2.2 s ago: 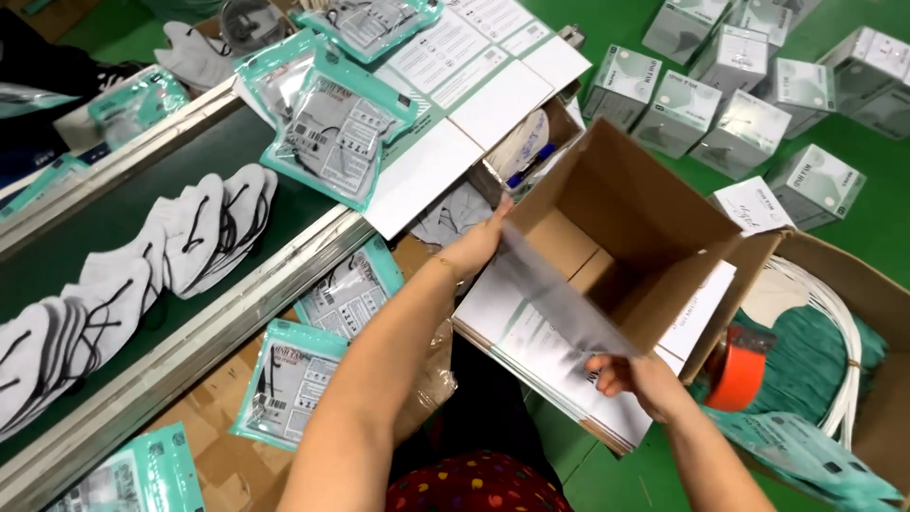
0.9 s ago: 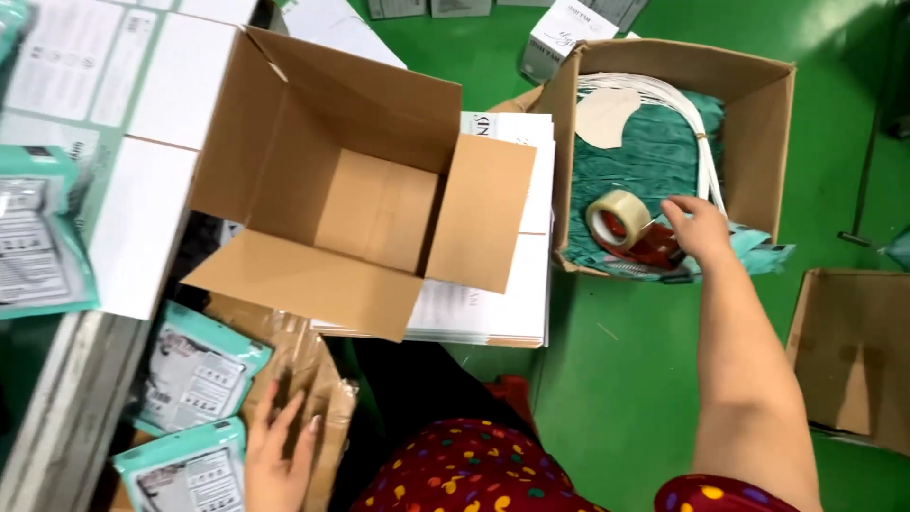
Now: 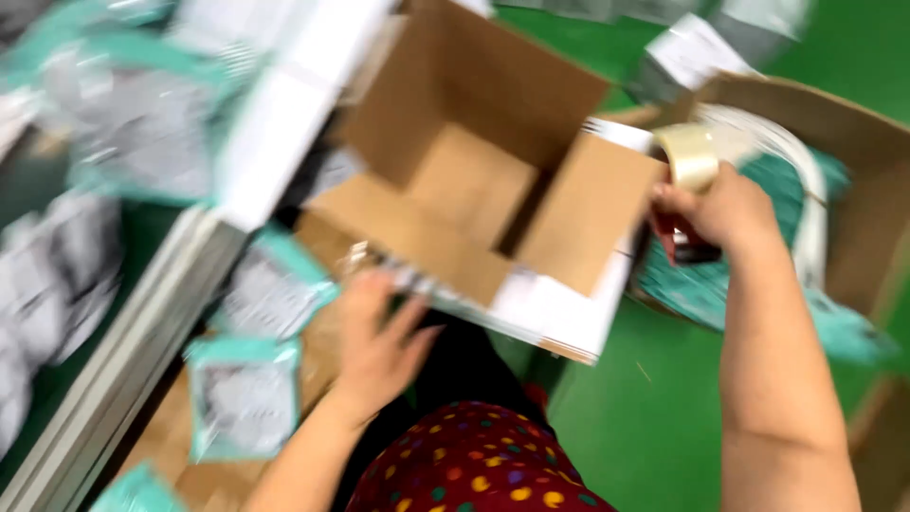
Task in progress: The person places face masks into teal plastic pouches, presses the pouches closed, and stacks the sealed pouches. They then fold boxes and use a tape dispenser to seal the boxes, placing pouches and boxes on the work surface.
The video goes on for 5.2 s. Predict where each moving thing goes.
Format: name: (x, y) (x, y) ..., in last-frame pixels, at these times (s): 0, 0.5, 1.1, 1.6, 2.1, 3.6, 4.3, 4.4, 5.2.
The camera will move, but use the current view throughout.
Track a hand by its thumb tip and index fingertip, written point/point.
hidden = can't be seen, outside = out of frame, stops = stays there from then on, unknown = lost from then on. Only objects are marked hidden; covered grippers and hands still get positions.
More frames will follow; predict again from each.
orange tape dispenser: (685, 192) (615, 268) stops
stack of grey face masks: (64, 263) (175, 154) (103, 223) (425, 359) (370, 409) (327, 445) (299, 466) (293, 481) (285, 489)
left hand: (432, 332)/(422, 298) (205, 189)/(189, 179) (200, 274)/(182, 256) (225, 262)/(193, 259) (358, 463)/(305, 408) outside (288, 500)/(224, 500) (285, 489)/(249, 476) (291, 488)/(252, 471)
right hand: (677, 199)/(697, 183) (609, 293)/(607, 273) (531, 357)/(532, 333) (450, 341)/(442, 313) (443, 365)/(437, 335) (354, 440)/(344, 417) (334, 475)/(313, 449) (334, 487)/(311, 457) (329, 485)/(298, 466)

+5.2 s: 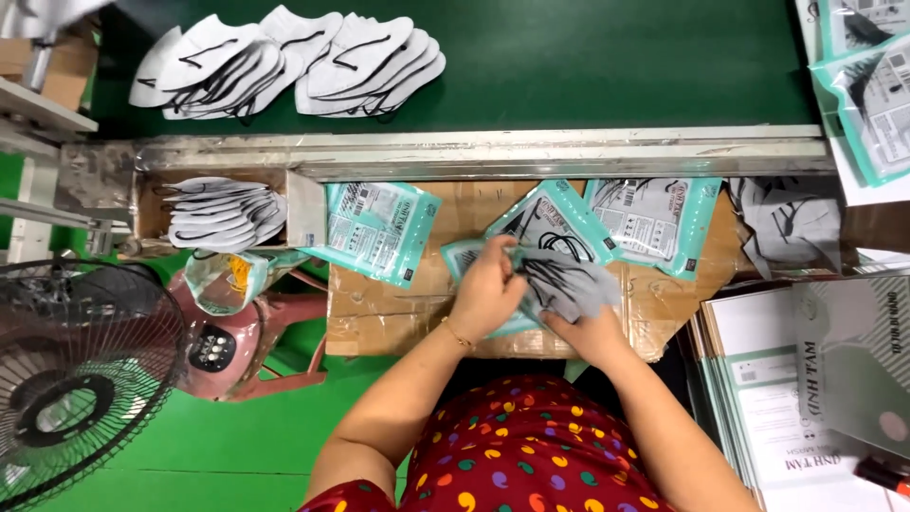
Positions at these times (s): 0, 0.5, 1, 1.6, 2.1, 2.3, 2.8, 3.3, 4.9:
stack of grey face masks: (566, 284) (517, 344) hidden hidden hidden hidden hidden hidden hidden
teal plastic pouch: (486, 284) (509, 328) (528, 296) (531, 324) (525, 324) (539, 275) (579, 305) (581, 300) hidden
filled teal mask pouch: (555, 225) (555, 225) (555, 225) (555, 225) (555, 225) (555, 225) (638, 274) (604, 280) hidden
filled teal mask pouch: (650, 222) (650, 222) (650, 222) (650, 222) (650, 222) (650, 222) (642, 260) (580, 235) hidden
stack of grey face masks: (370, 67) (370, 67) (370, 67) (370, 67) (370, 67) (370, 67) (370, 67) (370, 67) (570, 62)
left hand: (525, 282)/(517, 243) (557, 285)/(554, 278) (532, 257)/(523, 250) (551, 300)/(546, 297) (543, 290)/(538, 288) (537, 240)/(530, 235) (549, 297)/(563, 240) (536, 310)/(545, 271) (578, 106)/(580, 58)
right hand: (542, 312)/(546, 278) (544, 338)/(534, 320) (557, 317)/(552, 303) (556, 307)/(552, 297) (553, 307)/(553, 304) (606, 273)/(613, 252) (646, 281)/(649, 252) (576, 356)/(656, 294) unknown

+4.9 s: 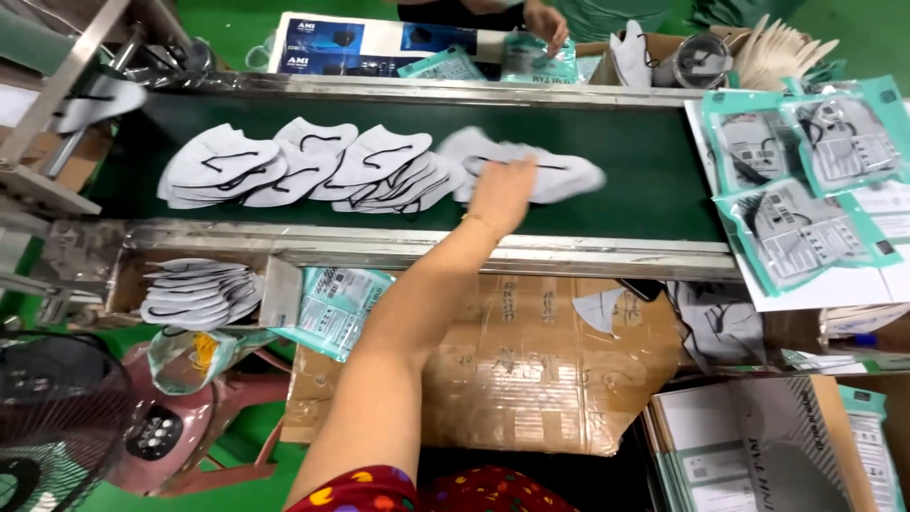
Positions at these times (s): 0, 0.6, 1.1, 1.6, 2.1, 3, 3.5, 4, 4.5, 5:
stack of grey face masks: (526, 168) (580, 376) (541, 359) (524, 373) (531, 362) (518, 356) hidden hidden hidden hidden
teal plastic pouch: (338, 309) (338, 309) (338, 309) (338, 309) (354, 301) (465, 385) (492, 368) (502, 368) (580, 314) (593, 309)
stack of grey face masks: hidden hidden hidden hidden hidden (411, 169) (411, 169) (411, 169) (376, 172) (532, 333)
left hand: (533, 201)/(534, 166) (451, 180)/(449, 164) (498, 387)/(520, 299) (493, 368)/(504, 342) (385, 310)/(379, 309) (468, 324)/(471, 324) (475, 326)/(477, 322) (500, 345)/(499, 343) (406, 206)/(384, 156) (333, 182)/(324, 166)

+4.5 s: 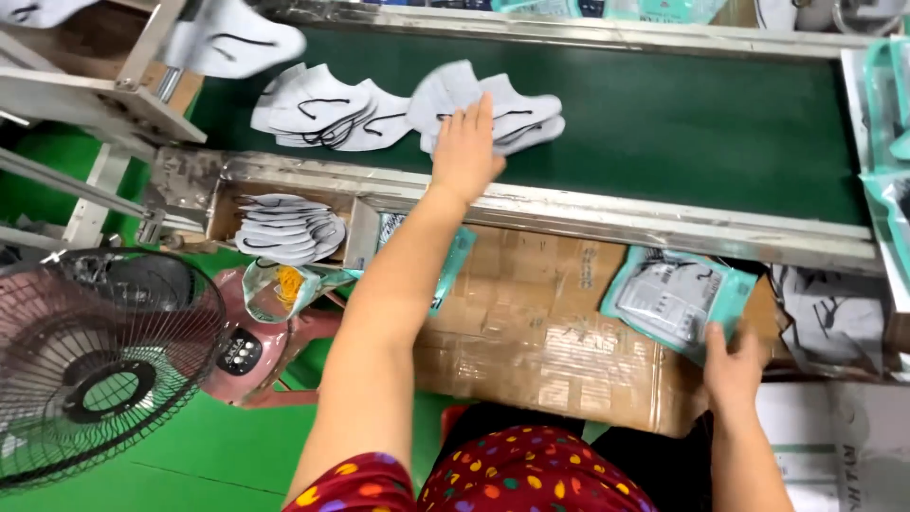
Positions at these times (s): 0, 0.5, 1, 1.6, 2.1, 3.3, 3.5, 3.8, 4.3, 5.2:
teal plastic pouch: (677, 299) (700, 298) (700, 298) (700, 298) (700, 298) (700, 298) (700, 298) (700, 298) (658, 352) outside
stack of grey face masks: (486, 111) (630, 315) (567, 332) (584, 336) (603, 320) hidden hidden hidden hidden hidden
teal plastic pouch: (448, 263) (448, 263) (448, 263) (428, 249) (516, 296) (615, 350) (648, 341) (652, 339) (687, 345) outside
left hand: (507, 153)/(496, 93) (435, 117)/(428, 98) (531, 353)/(536, 283) (455, 261)/(450, 253) (552, 318)/(548, 314) (607, 337)/(612, 315) (626, 337)/(634, 306) (656, 336)/(663, 324) (701, 304)/(702, 283) outside
right hand: (708, 327)/(724, 322) (618, 342)/(622, 320) (568, 361)/(610, 312) (579, 354)/(583, 330) (568, 335)/(571, 317) (628, 357)/(627, 359) (664, 362)/(661, 352) (668, 365)/(663, 359) (671, 373)/(667, 356) outside

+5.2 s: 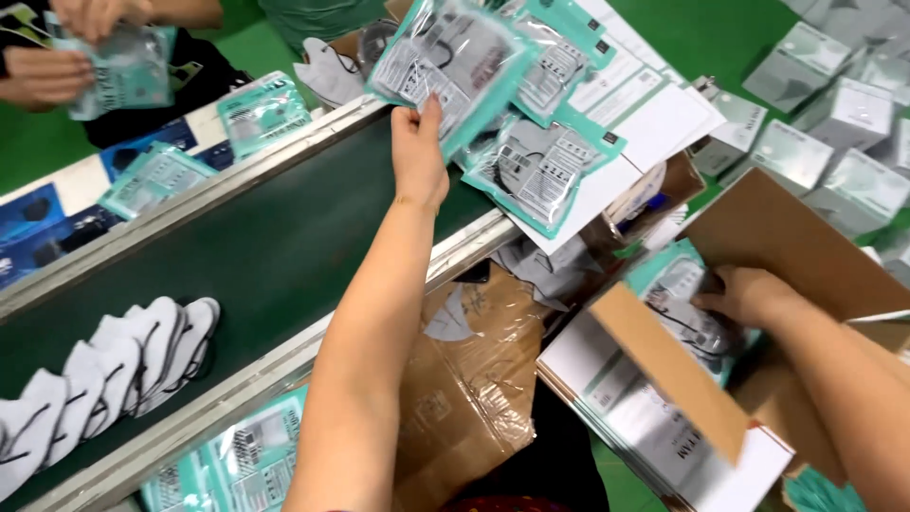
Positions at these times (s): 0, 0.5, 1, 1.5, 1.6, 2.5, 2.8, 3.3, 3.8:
cardboard box with white printed outside: (739, 313) (739, 313) (739, 313) (739, 313) (739, 313) (739, 313) (742, 352) (746, 300) (767, 327)
teal plastic pouch: (685, 306) (666, 265) hidden hidden hidden hidden hidden hidden hidden
filled teal mask pouch: (451, 64) (778, 331) (733, 329) hidden hidden hidden hidden hidden hidden
filled teal mask pouch: (540, 164) (547, 160) (448, 149) (370, 185) (383, 193) (694, 298) (749, 293) (697, 266) (738, 313)
filled teal mask pouch: (555, 54) (555, 54) (555, 54) (578, 8) (513, 95) (684, 274) (739, 258) (680, 238) hidden
filled teal mask pouch: hidden (430, 96) (430, 96) (430, 96) (430, 96) (666, 180) (705, 243) (662, 236) hidden
filled teal mask pouch: hidden hidden hidden hidden hidden (457, 106) (457, 106) (457, 106) (483, 79)
left hand: (443, 104)/(432, 119) (535, 153)/(492, 121) (435, 181)/(430, 148) (366, 245)/(369, 216) (366, 243)/(373, 217) (625, 400)/(547, 277) (625, 379)/(644, 360) (631, 364)/(651, 353) (476, 127)/(484, 104)
right hand: (702, 301)/(718, 274) (787, 308)/(783, 286) (688, 115)/(690, 92) (587, 55)/(625, 32) (548, 100)/(575, 33) (719, 312)/(731, 224) (785, 302)/(798, 208) (671, 316)/(677, 257) (758, 313)/(783, 248)

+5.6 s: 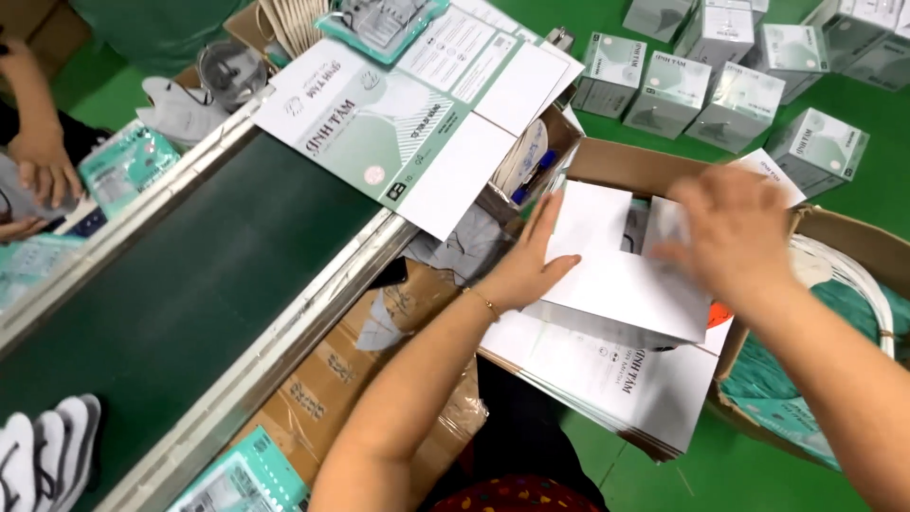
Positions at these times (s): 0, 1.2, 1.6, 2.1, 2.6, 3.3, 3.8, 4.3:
cardboard box with white printed outside: (626, 256) (651, 283) (620, 289) stops
orange tape dispenser: (719, 313) (722, 241) (728, 254) (735, 265) (668, 251) (712, 245) (668, 254) (657, 253)
grey mask fabric scrap: hidden hidden hidden hidden hidden (445, 260) (590, 323) (596, 307)
left hand: (578, 261)/(554, 182) (599, 268)/(609, 244) (608, 198)/(648, 227) (665, 238)/(683, 244) (512, 213)/(489, 198) (428, 278)/(432, 260) (541, 324)/(535, 316) (571, 324)/(562, 302)
right hand: (661, 238)/(673, 185) (779, 246)/(738, 238) (783, 269)/(749, 243) (799, 286)/(744, 242) (701, 231)/(693, 244) (726, 212)/(723, 229) (681, 216)/(699, 239) (661, 224)/(680, 240)

